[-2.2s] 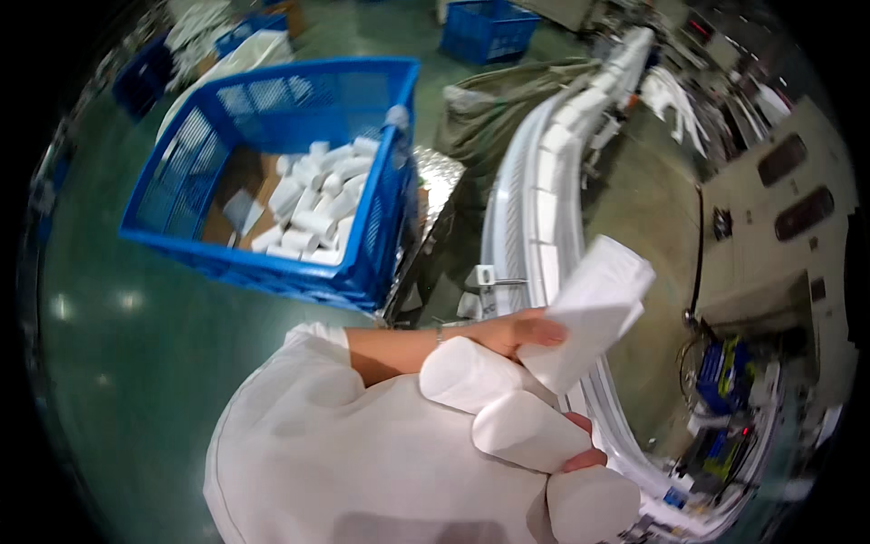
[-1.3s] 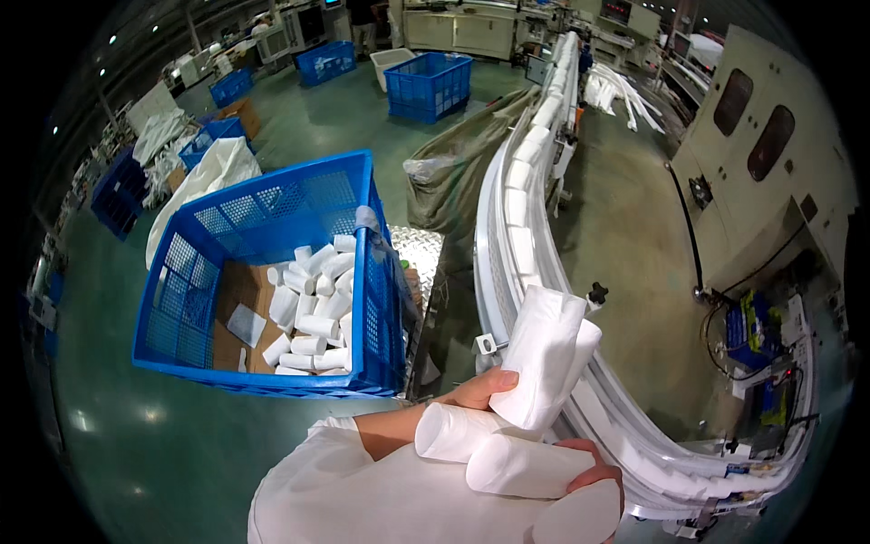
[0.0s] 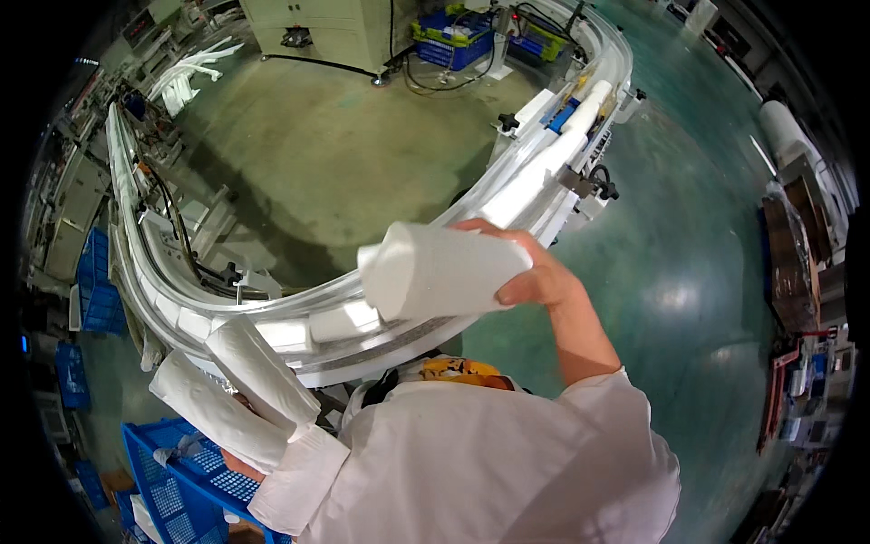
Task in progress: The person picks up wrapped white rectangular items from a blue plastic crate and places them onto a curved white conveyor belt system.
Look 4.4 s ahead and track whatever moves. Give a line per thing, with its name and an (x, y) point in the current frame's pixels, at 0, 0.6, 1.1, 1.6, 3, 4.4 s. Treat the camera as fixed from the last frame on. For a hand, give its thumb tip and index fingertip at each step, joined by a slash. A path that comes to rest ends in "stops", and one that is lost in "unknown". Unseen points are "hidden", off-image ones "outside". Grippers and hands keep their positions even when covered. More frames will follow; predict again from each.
white wrapped tissue roll: (217, 411) (261, 398) (482, 271) (719, 184) (676, 72) (648, 40)
white wrapped tissue roll: (265, 370) (316, 357) (549, 249) (748, 185) hidden hidden
white wrapped tissue roll: (299, 479) (338, 473) (530, 357) (703, 187) (705, 77) (681, 77)
white wrapped tissue roll: (370, 272) (504, 202) (682, 168) (642, 70) hidden hidden
white wrapped tissue roll: (449, 272) (573, 200) (711, 169) (651, 60) (627, 51) hidden
left hand: (231, 432)/(218, 394) (286, 422)/(269, 371) (533, 295)/(515, 240) (720, 190)/(725, 188) (680, 67)/(678, 73) (665, 72)/(660, 69)
right hand: (500, 301)/(459, 254) (609, 234)/(576, 192) (731, 194)/(714, 174) (665, 70)/(655, 69) (633, 46)/(623, 43) (679, 73)/(669, 58)

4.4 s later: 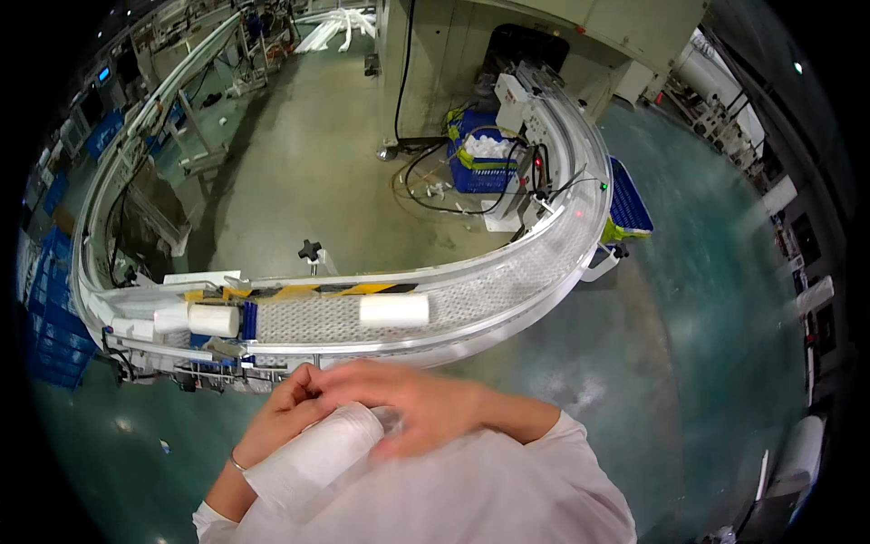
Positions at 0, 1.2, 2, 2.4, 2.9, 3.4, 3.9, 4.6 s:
white wrapped tissue roll: hidden hidden hidden hidden hidden (69, 333) (84, 339) (86, 357)
white wrapped tissue roll: hidden hidden hidden hidden hidden (66, 347) (89, 363) (83, 361)
left hand: (331, 410)/(331, 394) (192, 485)/(193, 479) (98, 485)/(98, 484) unknown
right hand: (377, 450)/(327, 397) (213, 472)/(210, 466) (93, 448)/(96, 450) (75, 403)/(77, 403) (46, 310)/(47, 307) (68, 306)/(71, 303) (83, 332)/(88, 321) (84, 362)/(86, 353)

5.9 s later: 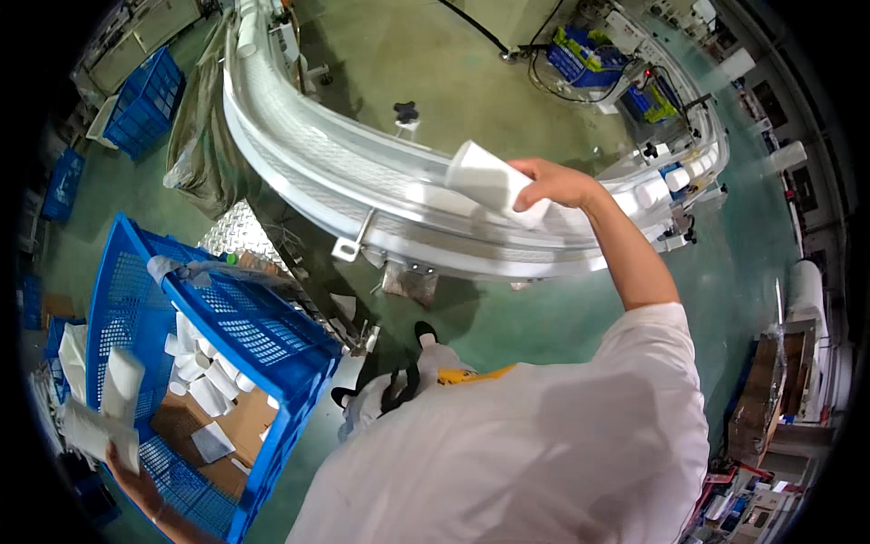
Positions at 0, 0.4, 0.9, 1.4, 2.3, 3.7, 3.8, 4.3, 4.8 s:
white wrapped tissue roll: (496, 184) (500, 217) (530, 214) hidden hidden hidden hidden hidden hidden
white wrapped tissue roll: (446, 201) (623, 202) (623, 202) hidden hidden hidden hidden hidden hidden
white wrapped tissue roll: (102, 435) (400, 142) (326, 127) (320, 373) (281, 395) (245, 403) (245, 407) (235, 473) (269, 475)
white wrapped tissue roll: (122, 385) (337, 126) (389, 165) hidden hidden hidden hidden hidden hidden
white wrapped tissue roll: hidden hidden hidden hidden (295, 426) (263, 387) (237, 389) (194, 447) (190, 473)
white wrapped tissue roll: hidden hidden hidden hidden (328, 391) (294, 408) (275, 394) (247, 397) (260, 398)
left hand: (128, 454)/(108, 438) (402, 174)/(382, 149) (329, 160)/(314, 161) (287, 413)/(275, 349) (299, 433)/(290, 420) (266, 401)/(283, 390) (233, 397)/(251, 386) (196, 450)/(213, 413) (211, 475)/(222, 414)
right hand: (520, 209)/(499, 191) (528, 234)/(533, 223) (524, 203)/(512, 179) (352, 372)/(332, 326) (276, 422)/(271, 373) (262, 427)/(250, 391) (258, 427)/(251, 388) (237, 472)/(218, 423) (280, 467)/(239, 423)

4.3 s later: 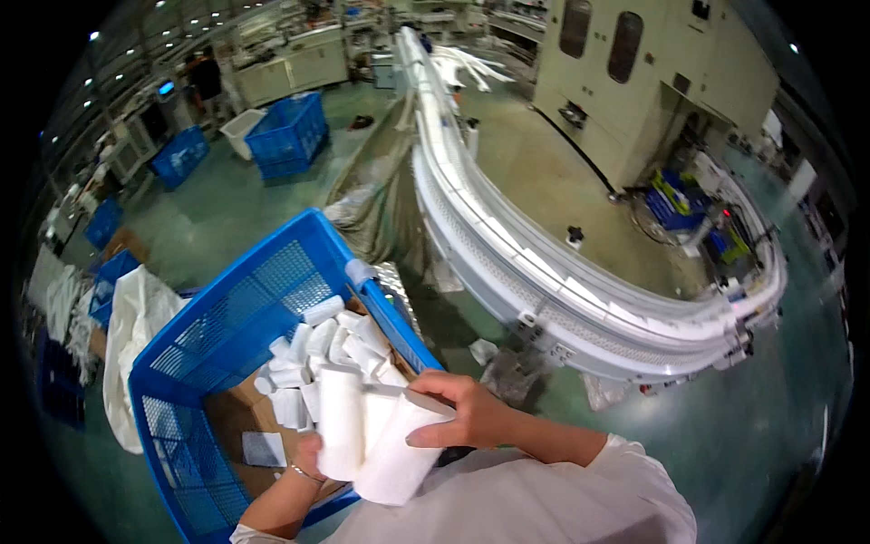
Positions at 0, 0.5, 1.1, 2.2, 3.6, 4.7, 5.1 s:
white wrapped tissue roll: (404, 449) (456, 449) (431, 530) (440, 515) (503, 468) (419, 467) (502, 476)
white wrapped tissue roll: (340, 422) (374, 423) (386, 478) (405, 478) (498, 474) (402, 471) (464, 457)
white wrapped tissue roll: (379, 412) (424, 408) (372, 384) hidden (476, 461) (492, 517) (547, 492)
white wrapped tissue roll: (354, 409) (354, 409) (354, 409) (354, 409) (358, 410) (383, 433) (289, 411)
left hand: (312, 432)/(346, 410) (365, 446)/(391, 404) (375, 414)/(384, 387) (392, 424)/(425, 406) (342, 417)/(336, 404) (386, 446)/(386, 432) (287, 416)/(294, 414)
right hand: (418, 444)/(407, 401) (480, 440)/(448, 400) (452, 534)/(409, 519) (480, 511)/(439, 481) (491, 424)/(454, 395) (454, 467)/(428, 433) (549, 463)/(501, 436)

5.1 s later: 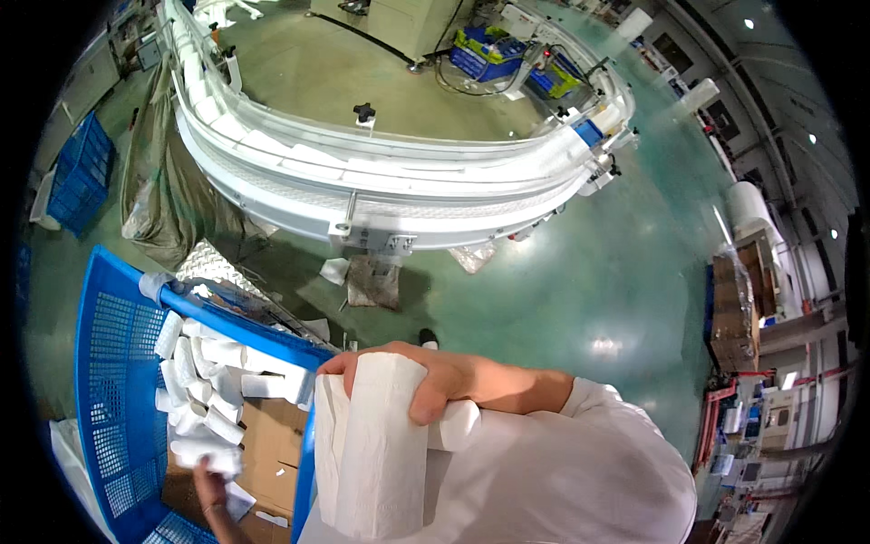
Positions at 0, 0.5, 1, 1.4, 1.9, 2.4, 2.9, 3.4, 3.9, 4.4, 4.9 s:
white wrapped tissue roll: (385, 449) (612, 265) (644, 241) (634, 229) (485, 160) (486, 180) (543, 170) (485, 227) (449, 265) (297, 379) (298, 375)
white wrapped tissue roll: (330, 449) (575, 269) (609, 230) (590, 215) (482, 180) (545, 169) hidden hidden hidden hidden hidden
white wrapped tissue roll: (454, 426) (608, 286) (575, 244) (545, 210) (506, 171) (429, 154) (485, 175) hidden hidden hidden hidden
white wrapped tissue roll: (204, 456) (439, 162) (513, 153) (561, 163) (561, 163) hidden hidden hidden hidden hidden hidden
left hand: (206, 461)/(210, 454) (437, 192)/(418, 164) (507, 168)/(500, 155) (588, 207)/(581, 202) (474, 203)/(472, 179) (392, 183)/(384, 163) (371, 157)/(364, 135) (490, 240)/(456, 219) (376, 361)/(335, 351) (214, 467)/(199, 469) (227, 441)/(219, 458)
right hand: (428, 413)/(359, 397) (625, 256)/(589, 233) (659, 244)/(628, 219) (655, 235)/(630, 205) (504, 152)/(486, 161) (502, 175)/(492, 172) (562, 169)/(552, 167) (510, 228)/(488, 215) (475, 243)/(447, 233) (325, 372)/(303, 324) (308, 398)/(305, 330)

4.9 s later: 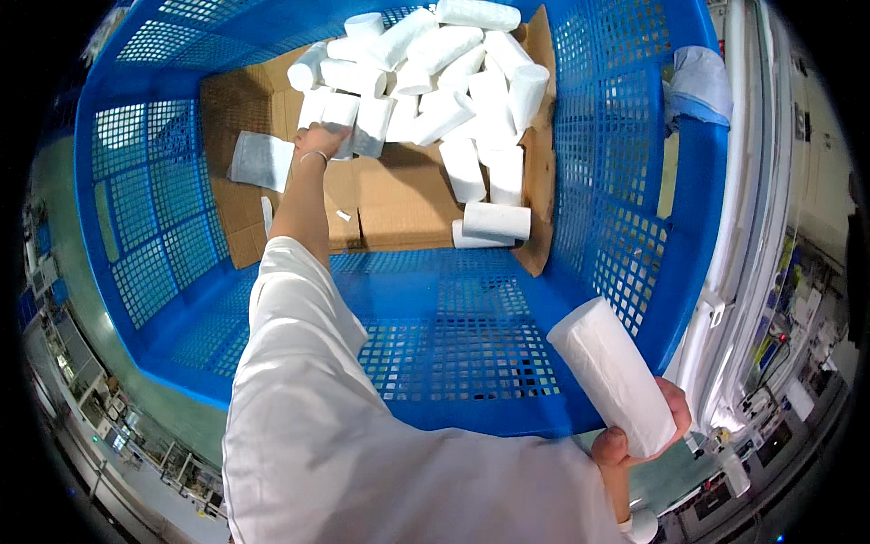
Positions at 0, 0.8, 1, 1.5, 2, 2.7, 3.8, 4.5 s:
white wrapped tissue roll: (612, 378) (503, 423) (506, 416) (509, 421) (503, 428) (511, 405) (676, 446) (682, 449)
white wrapped tissue roll: (339, 120) (549, 366) (538, 364) (534, 370) (531, 375) (530, 341) hidden hidden
white wrapped tissue roll: (496, 222) (496, 222) (498, 220) (507, 221) (448, 170) (474, 170) (450, 118) (694, 240)
white wrapped tissue roll: (462, 170) (462, 170) (462, 170) (462, 170) (462, 170) (499, 194) (564, 327) (708, 379)
left hand: (346, 134)/(313, 130) (503, 381)/(545, 337) (500, 254)/(511, 226) (485, 245)/(494, 205) (445, 187)/(459, 190) (480, 197)/(471, 174) (585, 362)/(541, 263) (713, 417)/(729, 374)
right hand: (609, 434)/(671, 393) (525, 451)/(566, 412) (522, 449)/(565, 416) (531, 449)/(563, 422) (531, 463)/(559, 437) (517, 452)/(558, 418) (666, 462)/(690, 443) (680, 468)/(693, 445)

